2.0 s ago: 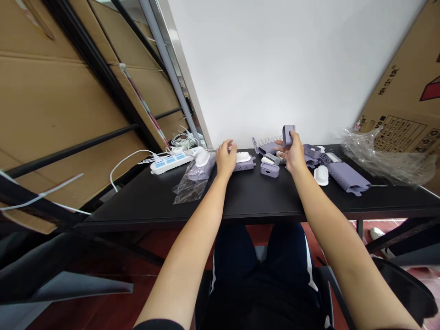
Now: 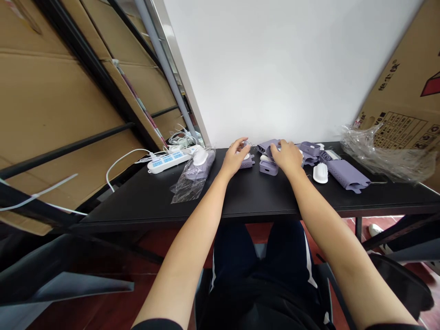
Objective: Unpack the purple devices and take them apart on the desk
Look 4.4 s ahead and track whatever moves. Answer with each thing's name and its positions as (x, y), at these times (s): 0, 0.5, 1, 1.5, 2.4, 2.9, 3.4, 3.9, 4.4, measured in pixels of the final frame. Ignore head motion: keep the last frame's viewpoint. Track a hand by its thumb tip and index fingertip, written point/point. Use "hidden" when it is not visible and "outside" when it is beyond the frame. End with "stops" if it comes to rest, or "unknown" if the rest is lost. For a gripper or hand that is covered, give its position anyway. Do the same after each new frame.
small purple rectangular housing: (277, 147) (257, 150) (256, 152) stops
purple slotted end plate: (243, 145) (253, 147) stops
purple oblong cap: (269, 168) (264, 170) (260, 172) stops
left hand: (248, 147)/(248, 139) (255, 149)/(257, 143) (250, 146)/(255, 155) (249, 149)/(252, 157) (248, 147)/(251, 155) (247, 146)/(251, 154) (247, 146)/(250, 154) (250, 147)/(255, 151) (250, 146)/(255, 149)
right hand: (271, 144)/(273, 146) (255, 154)/(252, 146) (255, 155)/(256, 151) (257, 157)/(255, 151) (258, 159)/(252, 150) (257, 157)/(254, 149) (255, 157)/(257, 150) (254, 148)/(259, 158) (256, 146)/(258, 156)

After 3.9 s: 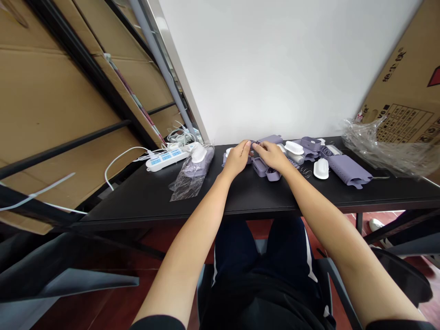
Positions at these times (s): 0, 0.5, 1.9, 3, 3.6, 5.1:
right hand: (253, 144)/(258, 154) (255, 142)/(257, 152) (258, 148)/(260, 142) (256, 150)/(260, 148) (254, 152)/(258, 149) (252, 149)/(254, 147)

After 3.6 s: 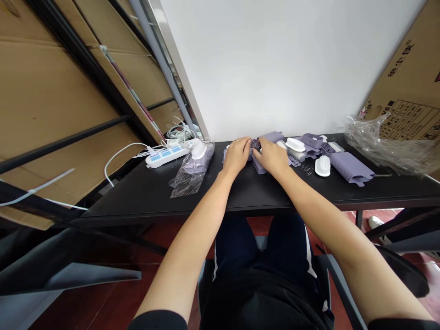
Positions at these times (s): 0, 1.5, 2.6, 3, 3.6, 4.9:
purple slotted end plate: (255, 144) (257, 140) (263, 126) (265, 121) (295, 136) hidden
left hand: (250, 141)/(253, 141) (255, 139)/(256, 136) (253, 143)/(254, 140) (256, 144)/(254, 134) (257, 147)/(261, 148) (264, 148)/(263, 141)
right hand: (255, 148)/(259, 146) (253, 145)/(255, 144) (262, 138)/(266, 123) (271, 127)/(268, 125) (290, 134)/(289, 135) (263, 139)/(269, 142)

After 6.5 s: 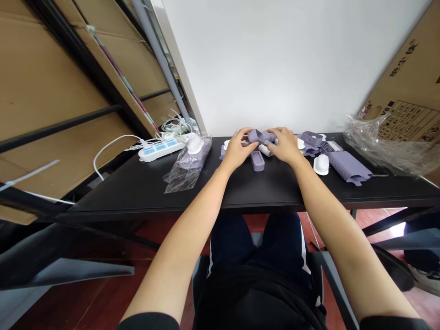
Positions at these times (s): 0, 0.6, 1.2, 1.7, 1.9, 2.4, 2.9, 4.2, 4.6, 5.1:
purple perforated device shell: (232, 151) (232, 151) (232, 151) (239, 152) (239, 152) (239, 144) (240, 141) (259, 137) (260, 145) (258, 146)
white oval plastic insert: (228, 144) (228, 144) (228, 144) (238, 143) (236, 143) (233, 139) (233, 145) (257, 137) (255, 145) (254, 142)
small purple rectangular housing: (254, 136) (289, 129) (286, 135) (284, 140) stops
purple oblong cap: (257, 160) (257, 160) (257, 160) (264, 162) stops
left hand: (257, 144)/(254, 131) (242, 137)/(246, 133) (239, 142)/(239, 139) (243, 145)/(238, 141) (243, 145)/(238, 144) (235, 131)/(235, 139) (237, 137)/(243, 137) (250, 134)/(246, 119) (250, 130)/(256, 128) (247, 130)/(261, 137)
right hand: (269, 144)/(268, 132) (286, 132)/(292, 127) (273, 139)/(274, 131) (260, 157)/(255, 155) (261, 155)/(257, 153) (254, 150)/(250, 143) (246, 155)/(244, 137) (248, 156)/(258, 116) (245, 160)/(253, 123) (243, 156)/(252, 127)

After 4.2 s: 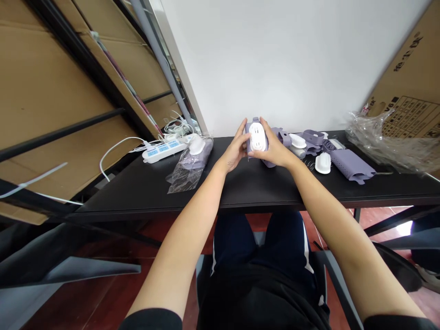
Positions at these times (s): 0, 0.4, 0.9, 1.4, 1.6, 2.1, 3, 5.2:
purple perforated device shell: (256, 137) (253, 146) (250, 146) (250, 145) (249, 140) (249, 132) (251, 133) hidden
white oval plastic insert: (257, 137) (255, 144) (254, 142) (256, 139) (257, 138) (262, 134) (265, 132) (300, 131)
left hand: (251, 133)/(246, 118) (251, 130)/(257, 128) (247, 130)/(262, 137) (248, 129)/(259, 136) (249, 129)/(252, 129) (255, 135)/(250, 122) (256, 135)/(252, 123) unknown
right hand: (249, 155)/(259, 116) (246, 159)/(254, 123) (245, 156)/(253, 127) (248, 151)/(255, 125) (251, 148)/(257, 125) (252, 144)/(258, 136) (256, 137)/(260, 135) (301, 127)/(301, 119)

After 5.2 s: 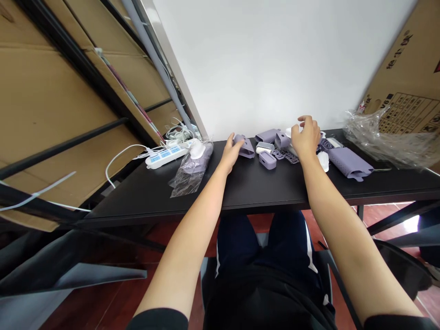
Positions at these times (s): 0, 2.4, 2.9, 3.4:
purple device with white oval top: (197, 157) (232, 138) (248, 140) (250, 147)
clear plastic bag: (189, 176) (240, 142) (185, 147) (190, 124)
right hand: (297, 127)/(297, 120) (240, 154)/(242, 138) (256, 137)/(260, 134) (264, 133)/(265, 139)

